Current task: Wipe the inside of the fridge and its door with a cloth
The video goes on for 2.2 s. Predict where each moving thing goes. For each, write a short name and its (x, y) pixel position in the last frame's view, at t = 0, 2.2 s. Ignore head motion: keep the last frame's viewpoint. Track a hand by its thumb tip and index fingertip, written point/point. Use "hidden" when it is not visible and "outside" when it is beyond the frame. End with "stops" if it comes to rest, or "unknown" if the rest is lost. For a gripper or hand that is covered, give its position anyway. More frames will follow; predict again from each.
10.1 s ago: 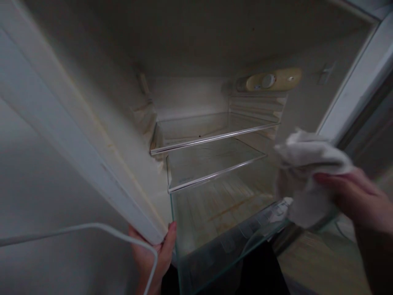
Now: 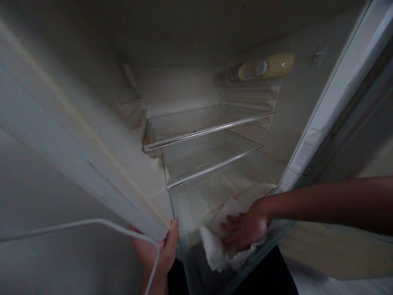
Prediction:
white cloth: (224, 239) (241, 206)
right hand: (236, 252)/(221, 249) (259, 226)/(226, 198)

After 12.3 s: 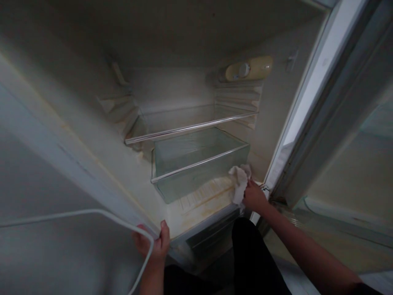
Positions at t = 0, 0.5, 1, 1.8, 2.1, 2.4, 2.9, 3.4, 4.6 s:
white cloth: (239, 183) (246, 179) (272, 116) (244, 174) (244, 174) (254, 157) (258, 133) (243, 175) (230, 202)
right hand: (240, 196)/(239, 190) (254, 172)/(246, 171) (251, 132)/(259, 116) (239, 184)/(240, 173) (237, 183)/(239, 173) (247, 167)/(247, 162) (253, 142)/(247, 138) (234, 183)/(237, 174) (229, 220)/(222, 205)

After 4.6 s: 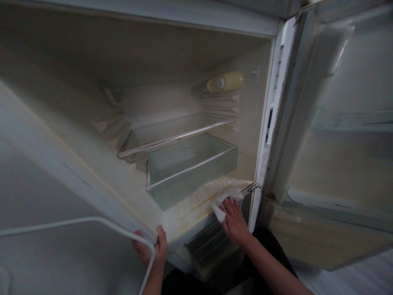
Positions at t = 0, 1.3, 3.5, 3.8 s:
left hand: (161, 227)/(138, 230) (162, 226)/(131, 232) (339, 221)/(337, 211) (339, 223)/(322, 211)

